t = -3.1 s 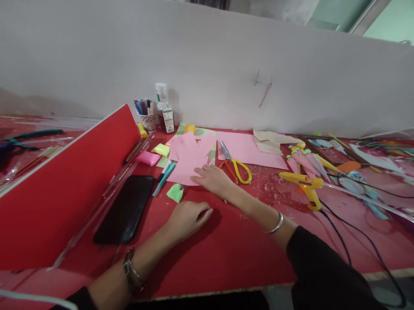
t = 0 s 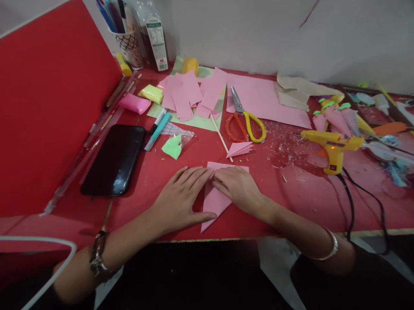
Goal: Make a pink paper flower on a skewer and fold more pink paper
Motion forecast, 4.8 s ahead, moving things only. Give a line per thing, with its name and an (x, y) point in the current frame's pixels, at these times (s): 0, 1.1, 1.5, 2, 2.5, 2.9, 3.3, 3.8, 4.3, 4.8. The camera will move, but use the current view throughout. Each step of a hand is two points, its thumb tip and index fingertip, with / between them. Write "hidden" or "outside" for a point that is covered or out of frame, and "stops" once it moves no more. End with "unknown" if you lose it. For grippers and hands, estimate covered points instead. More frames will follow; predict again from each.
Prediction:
pink paper sheet: (219, 195) (219, 193) (218, 194) (219, 194) (223, 188) (224, 187) (224, 189) (217, 180) (211, 224) (218, 206)
left hand: (216, 215)/(212, 172) (206, 222)/(209, 182) (204, 226)/(212, 192) (204, 227)/(215, 193) (200, 227)/(216, 194) (199, 227)/(215, 193) (196, 230)/(215, 193) (212, 207)/(220, 185) (198, 188)/(205, 197) (192, 205)/(210, 200)
right hand: (212, 179)/(215, 184) (211, 179)/(217, 185) (211, 180)/(216, 185) (216, 187)/(214, 183) (219, 242)/(208, 228) (241, 213)/(230, 204) (250, 195)/(243, 184) (236, 197)/(225, 176) (244, 246)/(234, 193) (234, 206)/(223, 203)

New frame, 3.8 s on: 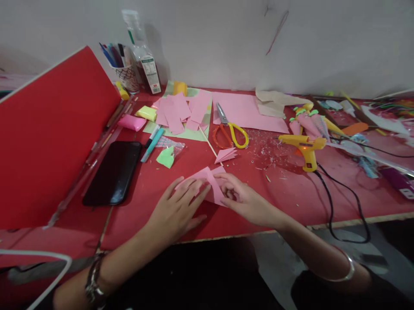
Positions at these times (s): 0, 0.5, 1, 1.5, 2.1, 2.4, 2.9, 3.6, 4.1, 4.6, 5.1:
pink paper sheet: (206, 183) (199, 220) (208, 207) (207, 190) (208, 186) (207, 188) (206, 190) (209, 189) (204, 192) (219, 193) (234, 191)
left hand: (203, 208)/(209, 187) (187, 189)/(194, 197) (184, 208)/(201, 203) (199, 202)/(189, 208) (187, 197)/(205, 196) (186, 206)/(200, 204) (181, 232)/(191, 204) (168, 220)/(184, 208) (172, 212)/(185, 207) (201, 198)/(209, 190) (215, 193)/(215, 185)
right hand: (222, 196)/(212, 179) (225, 233)/(214, 189) (222, 205)/(213, 204) (212, 200)/(216, 203) (211, 194)/(216, 197) (211, 195)/(215, 196) (212, 207)/(195, 207) (236, 207)/(224, 203) (213, 204)/(202, 182) (231, 186)/(226, 197) (236, 172)/(229, 176)

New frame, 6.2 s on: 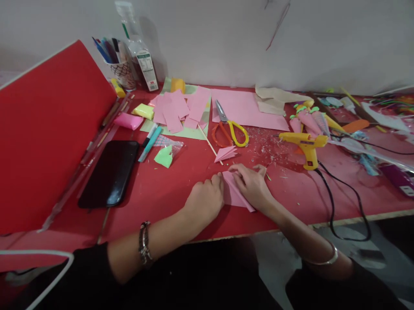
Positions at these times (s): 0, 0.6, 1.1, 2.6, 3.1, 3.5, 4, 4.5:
pink paper sheet: (231, 193) (230, 194) (228, 194) (219, 187) (228, 193) (228, 194) (222, 192) (218, 184)
pink paper strip: hidden (239, 184) (244, 183) (257, 180) (265, 146) (209, 101) (197, 100) (197, 100)
left hand: (213, 191)/(219, 176) (214, 192)/(220, 177) (213, 192)/(219, 176) (225, 203)/(232, 198) (228, 197)/(224, 171) (225, 204)/(218, 172) (216, 204)/(218, 163) (210, 190)/(214, 185)
right hand: (235, 173)/(228, 172) (239, 183)/(233, 171) (241, 189)/(241, 169) (264, 188)/(257, 183) (267, 165)/(265, 155) (219, 115)/(209, 107) (212, 105)/(212, 103) (229, 136)/(231, 134)

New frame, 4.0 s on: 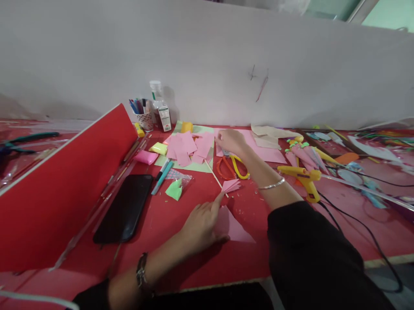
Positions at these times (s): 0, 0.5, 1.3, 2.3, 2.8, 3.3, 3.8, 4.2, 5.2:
pink paper sheet: (230, 226) (225, 218) (210, 178) (203, 192) (182, 173) (160, 136) (137, 127) (138, 125) (143, 121)
scissors with red and yellow handles: (230, 161) (232, 158) (255, 165) (242, 177) (231, 178) (227, 182) (223, 187) stops
left hand: (224, 240)/(223, 195) (217, 224)/(221, 219) (205, 174)/(202, 150) (219, 203)/(215, 207) (203, 181)/(200, 202) (196, 144)/(198, 162) (183, 142)/(179, 158) (185, 145)/(180, 159) (185, 145)/(192, 154)
right hand: (216, 144)/(216, 141) (232, 169)/(233, 167) (230, 180)/(232, 183) (212, 193)/(221, 196) (220, 196)/(220, 205) (228, 208)/(219, 209) (221, 215)/(222, 212) (223, 214)/(225, 213) (233, 213)/(226, 212)

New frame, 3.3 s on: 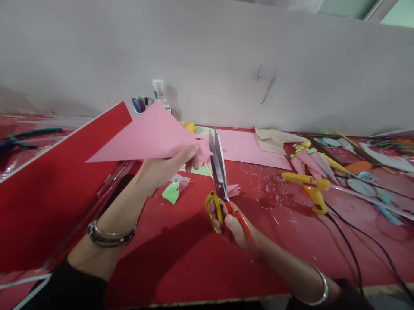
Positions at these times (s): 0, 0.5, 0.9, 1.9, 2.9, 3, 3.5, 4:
pink paper sheet: (154, 138) (128, 127) (129, 125) (136, 120) (141, 124) (141, 125) (149, 128) (155, 127)
scissors with red and yellow handles: (223, 194) (218, 198) (217, 198) (217, 199) (217, 201) (217, 200) (218, 199) (219, 197)
left hand: (193, 147)/(194, 167) (179, 144)/(173, 162) (180, 148)/(175, 163) (181, 148)/(188, 158) (183, 147)/(174, 165) (183, 148)/(173, 167) (188, 152)/(175, 169) (187, 141)/(184, 164)
right hand: (224, 219)/(215, 217) (217, 226)/(219, 221) (219, 225)/(221, 222) (230, 225)/(223, 221) (224, 224)/(222, 223) (223, 226)/(220, 222) (226, 221)/(221, 222) (223, 216)/(220, 221)

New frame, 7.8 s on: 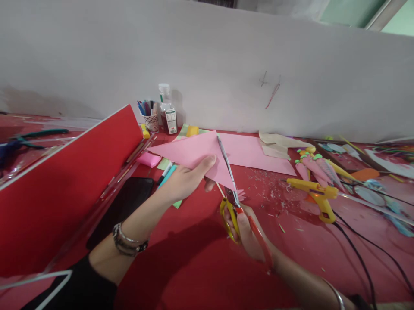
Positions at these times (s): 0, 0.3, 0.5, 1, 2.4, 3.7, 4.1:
pink paper sheet: (197, 152) (202, 156) (204, 157) (209, 164) (196, 143) (191, 130) (187, 127)
scissors with red and yellow handles: (235, 200) (237, 199) (238, 199) (239, 200) (239, 207) (239, 199) (244, 197)
left hand: (214, 157)/(209, 186) (218, 162)/(211, 190) (220, 164)/(213, 193) (224, 168)/(232, 172) (219, 164)/(217, 165) (201, 143)/(204, 145) (192, 138)/(195, 142)

